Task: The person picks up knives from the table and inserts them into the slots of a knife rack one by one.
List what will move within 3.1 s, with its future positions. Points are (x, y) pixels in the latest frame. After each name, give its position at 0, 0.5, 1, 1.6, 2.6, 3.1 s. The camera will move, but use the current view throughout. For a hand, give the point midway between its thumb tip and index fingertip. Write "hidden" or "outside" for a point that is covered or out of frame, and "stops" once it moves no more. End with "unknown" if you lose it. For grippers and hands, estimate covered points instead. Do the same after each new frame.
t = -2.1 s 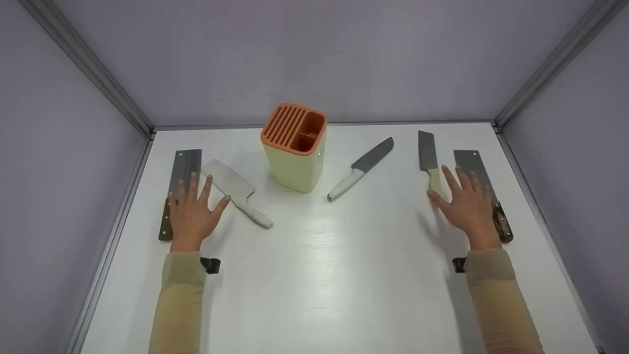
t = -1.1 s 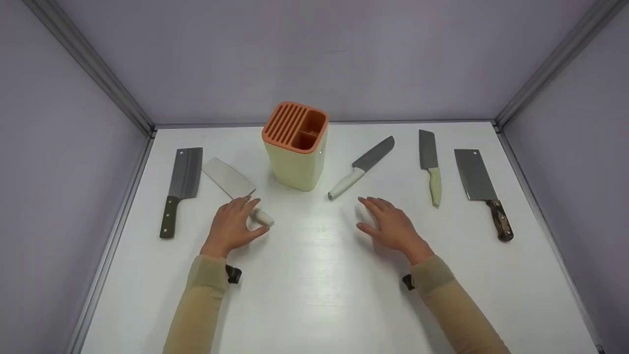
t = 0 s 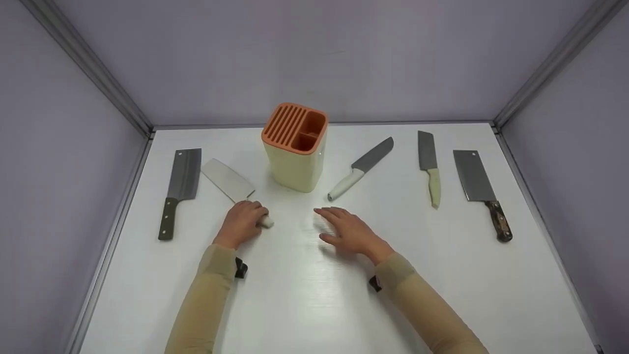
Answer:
white cleaver with white handle: (237, 192) (237, 191) (237, 187) (235, 181) (228, 158) (224, 116)
left hand: (264, 217) (265, 216) (269, 205) (261, 187) (224, 128) (215, 73)
right hand: (318, 221) (318, 218) (315, 212) (311, 198) (313, 179) (313, 169)

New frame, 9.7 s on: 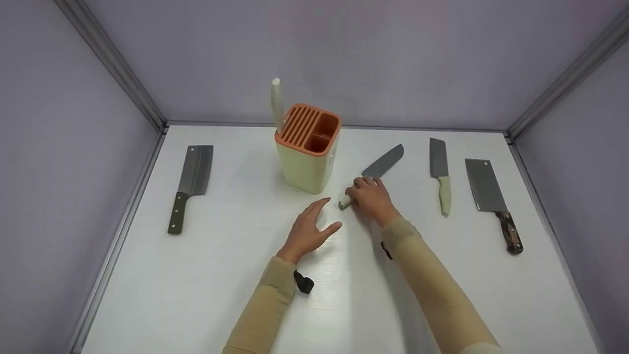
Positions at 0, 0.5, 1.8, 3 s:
gray santoku knife with white handle: (371, 174) (372, 177) (372, 196) (342, 175)
left hand: (336, 209) (336, 209) (325, 205) (281, 165)
right hand: (351, 193) (353, 197) (342, 199) (327, 148)

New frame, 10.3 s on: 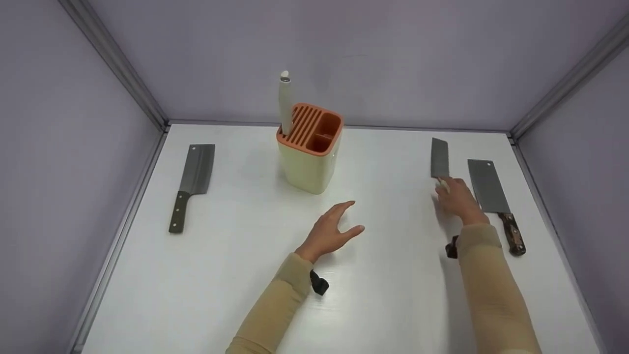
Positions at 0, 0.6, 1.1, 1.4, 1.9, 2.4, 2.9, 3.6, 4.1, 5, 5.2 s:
small square-tipped knife with pale green handle: (441, 176) (432, 174) (427, 175) (421, 178) (412, 175) (394, 183) (378, 184) (365, 188) (362, 192) (324, 179) (310, 172)
left hand: (359, 212) (366, 217) (368, 218) (367, 218) (370, 208) (373, 182) (376, 175) (371, 172) (366, 168) (329, 151) (314, 144)
right hand: (437, 180) (427, 189) (421, 190) (413, 190) (401, 181) (389, 179) (377, 183) (362, 186) (358, 183) stops

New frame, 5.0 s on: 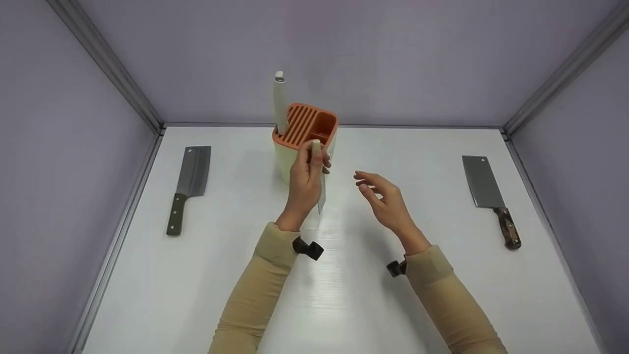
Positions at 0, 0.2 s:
small square-tipped knife with pale green handle: (320, 177) (306, 170)
left hand: (325, 150) (310, 143)

